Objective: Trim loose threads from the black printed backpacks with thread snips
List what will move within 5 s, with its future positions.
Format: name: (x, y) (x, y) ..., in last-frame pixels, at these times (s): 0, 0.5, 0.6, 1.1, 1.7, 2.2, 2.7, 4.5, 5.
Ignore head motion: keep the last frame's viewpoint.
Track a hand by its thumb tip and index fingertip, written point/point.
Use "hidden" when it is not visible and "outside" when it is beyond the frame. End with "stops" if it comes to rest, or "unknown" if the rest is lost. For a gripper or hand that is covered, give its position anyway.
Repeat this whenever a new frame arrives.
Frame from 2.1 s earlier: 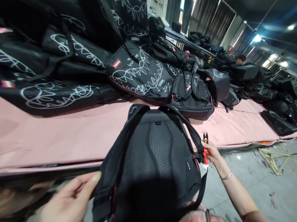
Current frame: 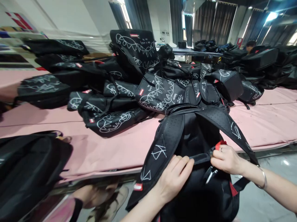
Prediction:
black backpack with white scribble print: (195, 166) (198, 164) (199, 164) (195, 143) (200, 160) (201, 167) (199, 166) (172, 142) (174, 142)
red-handled thread snips: (213, 170) (217, 171) (215, 169) (203, 161) (208, 154) (205, 133) (202, 127) (190, 161) (195, 163)
left hand: (187, 167)/(194, 162) (193, 169)/(198, 170) (192, 164)/(195, 167) (197, 138)/(199, 143) (190, 138)/(193, 136) (185, 141)/(186, 140) (189, 140)/(187, 139) (111, 124)/(115, 116) (174, 148)/(158, 132)
right hand: (213, 158)/(216, 165) (215, 161)/(219, 168) (214, 158)/(217, 165) (206, 153)/(202, 155) (210, 150)/(208, 150) (204, 134)/(205, 136) (201, 134)/(199, 137) (200, 154)/(185, 145) (198, 159)/(186, 157)

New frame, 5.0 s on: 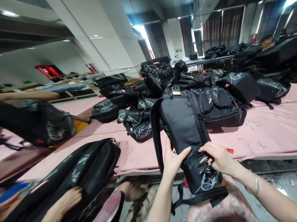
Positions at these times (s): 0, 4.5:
black backpack with white scribble print: (189, 142) (193, 119)
red-handled thread snips: (208, 160) (212, 167)
left hand: (189, 147)/(176, 134) (205, 143)/(200, 141)
right hand: (211, 158)/(200, 155) (214, 165)/(211, 163)

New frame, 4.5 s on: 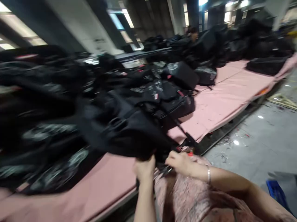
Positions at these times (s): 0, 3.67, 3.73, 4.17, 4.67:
black backpack with white scribble print: (128, 128) (161, 178) (161, 179) (160, 181) (161, 179)
red-handled thread snips: (167, 168) (186, 159) (186, 159) (188, 158) (204, 170)
right hand: (168, 165)/(166, 165) (186, 155)/(184, 153) (187, 156)/(185, 154) (189, 156)/(187, 154) (193, 158)/(192, 157)

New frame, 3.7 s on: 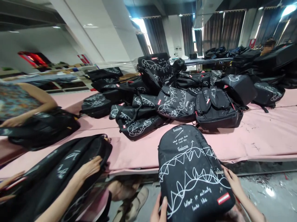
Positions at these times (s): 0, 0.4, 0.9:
red-handled thread snips: (221, 172) (223, 172) (236, 197)
right hand: (224, 169)/(220, 165) (226, 171)/(222, 167) (228, 176)/(225, 173)

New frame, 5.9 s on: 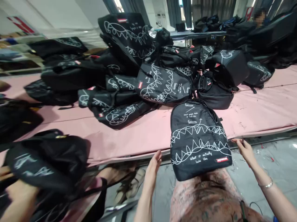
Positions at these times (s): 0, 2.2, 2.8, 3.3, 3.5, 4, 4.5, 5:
black backpack with white scribble print: (199, 139) (185, 147) (184, 144) (182, 143) (182, 142) (185, 142) stops
red-handled thread snips: (242, 142) (222, 143) (231, 165) (227, 163) (227, 161) (231, 173) (222, 178) (232, 160)
left hand: (155, 157)/(161, 152) (170, 163)/(167, 157) (222, 152)/(223, 152) (223, 155)/(221, 155) (224, 154)/(222, 155) (207, 165)/(210, 154) (208, 163)/(212, 164) (214, 176)/(223, 173)
right hand: (235, 139)/(232, 139) (218, 141)/(214, 140) (235, 169)/(230, 166) (229, 166)/(229, 167) (226, 163)/(226, 163) (228, 175)/(227, 171) (219, 178)/(217, 172) (232, 164)/(231, 158)

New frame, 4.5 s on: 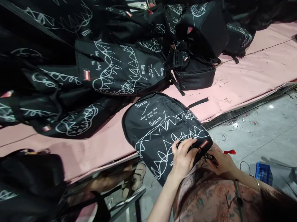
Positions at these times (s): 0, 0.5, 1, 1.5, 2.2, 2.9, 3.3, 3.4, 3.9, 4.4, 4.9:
red-handled thread snips: (212, 159) (220, 140) (217, 135) (214, 137) (207, 143) (212, 137) (212, 137) (211, 138) (207, 140) (204, 145) (202, 146)
left hand: (195, 152)/(199, 151) (203, 163)/(211, 158) (195, 165)/(198, 161) (192, 165)/(196, 162) (194, 162)/(194, 161) (197, 162)/(195, 158) (196, 162)/(195, 159) (196, 162)/(195, 159) (196, 163)/(195, 159) (195, 164)/(195, 161) (195, 166)/(195, 162)
right hand: (209, 160)/(207, 155) (220, 144)/(218, 139) (217, 137)/(212, 137) (214, 138)/(210, 140) (210, 145)/(204, 146) (214, 136)/(214, 138) (214, 135)/(215, 137) (214, 136)/(214, 138) (208, 141)/(208, 143) (206, 143)/(206, 146) (203, 146)/(204, 148)

